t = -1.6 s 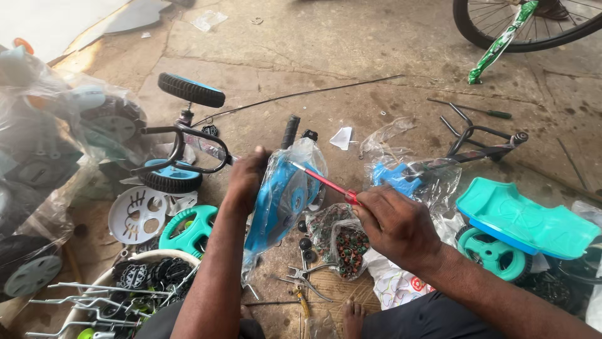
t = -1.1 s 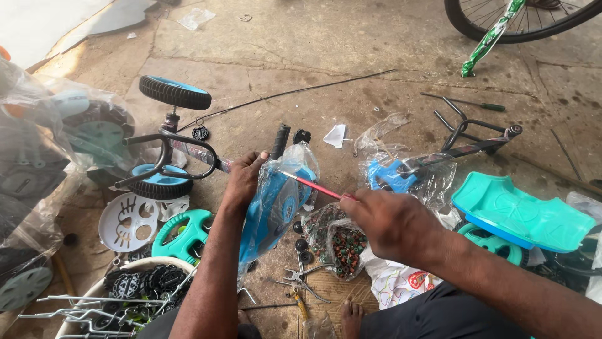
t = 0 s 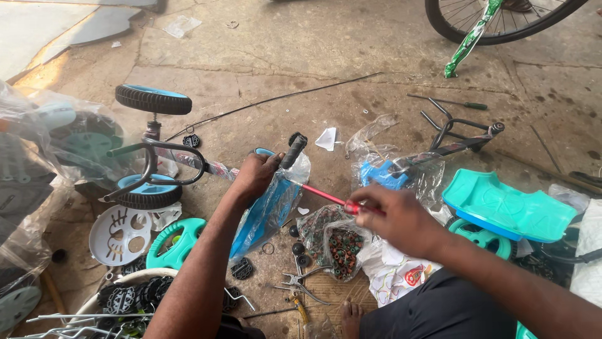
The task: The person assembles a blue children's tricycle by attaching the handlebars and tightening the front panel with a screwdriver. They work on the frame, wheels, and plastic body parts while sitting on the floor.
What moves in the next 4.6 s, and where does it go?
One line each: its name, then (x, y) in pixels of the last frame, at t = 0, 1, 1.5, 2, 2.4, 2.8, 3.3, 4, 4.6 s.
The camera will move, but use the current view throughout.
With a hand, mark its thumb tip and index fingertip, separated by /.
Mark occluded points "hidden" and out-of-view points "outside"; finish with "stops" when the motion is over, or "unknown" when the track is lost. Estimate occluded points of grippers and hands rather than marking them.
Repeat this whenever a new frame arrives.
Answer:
blue children's tricycle: (261, 196) (261, 191) (254, 187) (259, 197) (261, 188) (259, 189) (256, 186) (278, 203) (260, 209)
red-handled screwdriver: (339, 202) (336, 200) (336, 192) (335, 195) (341, 194) (334, 186) (326, 195) (293, 138) (294, 141)
left hand: (282, 156)/(279, 174) (276, 148)/(278, 161) (271, 147)/(265, 163) (263, 167)/(261, 181) (264, 155)/(273, 168) (262, 156)/(269, 170) (257, 149)/(263, 162) (273, 179)/(278, 189) (284, 175)/(268, 181)
right hand: (360, 221)/(354, 202) (352, 230)/(350, 205) (356, 214)/(352, 195) (357, 211)/(350, 194) (356, 205)/(354, 191) (354, 208)/(343, 190) (353, 193)/(334, 193) (279, 179)/(281, 167) (284, 186)/(286, 180)

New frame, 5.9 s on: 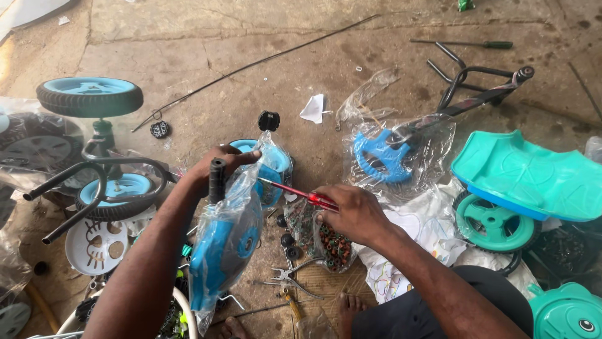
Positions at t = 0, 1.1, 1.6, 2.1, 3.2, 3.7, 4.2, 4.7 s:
blue children's tricycle: (224, 217) (222, 208) (229, 205) (233, 203) (235, 205) stops
left hand: (254, 155)/(242, 162) (233, 177)/(234, 177) (238, 168)/(237, 168) (245, 170)/(243, 177) (243, 170)/(242, 180) stops
right hand: (322, 216)/(318, 195) (327, 217)/(323, 194) (325, 205)/(329, 203) (332, 189)/(331, 195) (329, 190)/(336, 186) (327, 188)/(331, 186) (322, 193)/(328, 184) (323, 198)/(324, 186)

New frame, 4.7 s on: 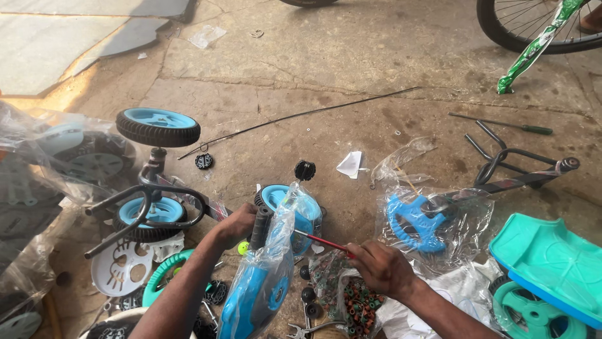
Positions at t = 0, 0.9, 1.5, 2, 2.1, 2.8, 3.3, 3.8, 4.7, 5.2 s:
blue children's tricycle: (259, 254) (259, 255) (260, 256) (260, 254) (262, 253) (270, 257) (271, 255) (268, 258) (261, 275) (264, 257)
red-handled screwdriver: (337, 246) (333, 254) (336, 261) (336, 264) (337, 263) (350, 260) (349, 264) (343, 275) (353, 295) (353, 295)
left hand: (273, 217)/(270, 229) (271, 223)/(271, 229) (272, 218)/(271, 229) (274, 218)/(272, 228) (274, 219)/(274, 228) (278, 222)/(280, 229) (278, 221)/(278, 231) (275, 226)/(277, 232) (249, 271)/(264, 287) (276, 254)/(274, 261)
right hand: (348, 262)/(350, 250) (342, 254)/(335, 252) (327, 255)/(327, 268) (314, 247)/(314, 260) (315, 243)/(318, 258) (309, 244)/(319, 253) (310, 238)/(316, 250) (306, 245)/(315, 254) (302, 231)/(297, 233) (317, 211)/(314, 201)

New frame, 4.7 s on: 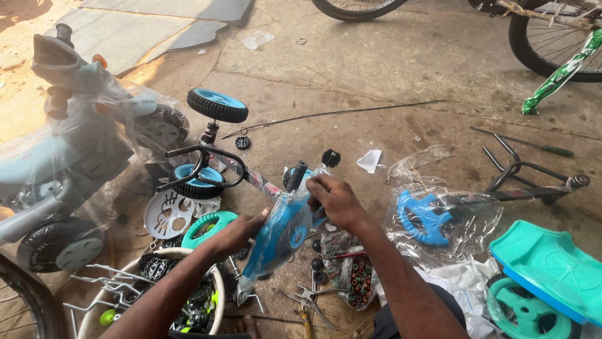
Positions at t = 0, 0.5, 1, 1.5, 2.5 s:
blue children's tricycle: (275, 217) (279, 200) (296, 163) (297, 132) (324, 152)
left hand: (266, 211)/(275, 231) (289, 201)/(286, 209) (299, 159)/(302, 156) (284, 147)/(285, 142) (234, 132)/(214, 125)
right hand: (311, 186)/(307, 190) (324, 169)/(323, 163) (266, 228)/(285, 217) (283, 157)/(289, 148) (346, 208)/(343, 193)

